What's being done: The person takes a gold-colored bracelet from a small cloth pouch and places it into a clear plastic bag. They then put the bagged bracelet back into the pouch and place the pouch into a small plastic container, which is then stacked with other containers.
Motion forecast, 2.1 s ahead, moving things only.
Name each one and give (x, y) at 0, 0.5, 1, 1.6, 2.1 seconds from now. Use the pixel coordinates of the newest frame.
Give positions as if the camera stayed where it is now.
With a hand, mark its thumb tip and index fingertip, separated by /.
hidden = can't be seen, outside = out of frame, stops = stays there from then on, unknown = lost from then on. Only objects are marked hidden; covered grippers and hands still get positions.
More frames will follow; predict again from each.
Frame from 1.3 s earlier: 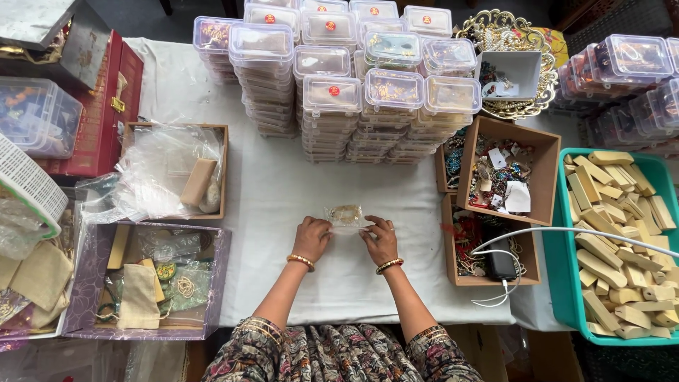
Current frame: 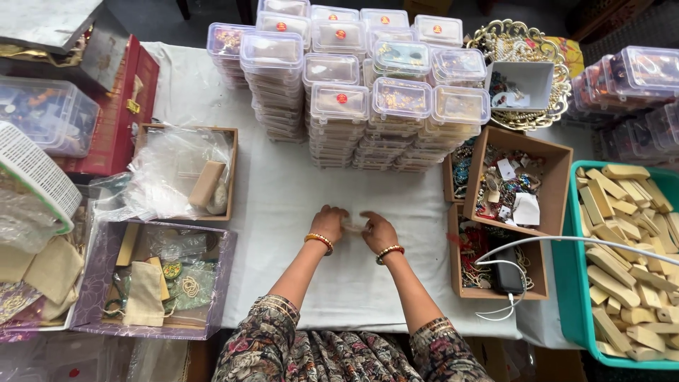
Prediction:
left hand: (339, 223)/(346, 212) (335, 240)/(344, 226) (347, 246)/(345, 217) (36, 326)/outside (121, 359)/(112, 359)
right hand: (366, 231)/(363, 221) (371, 237)/(366, 218) (355, 245)/(365, 216) (370, 243)/(383, 220) (371, 243)/(383, 221)

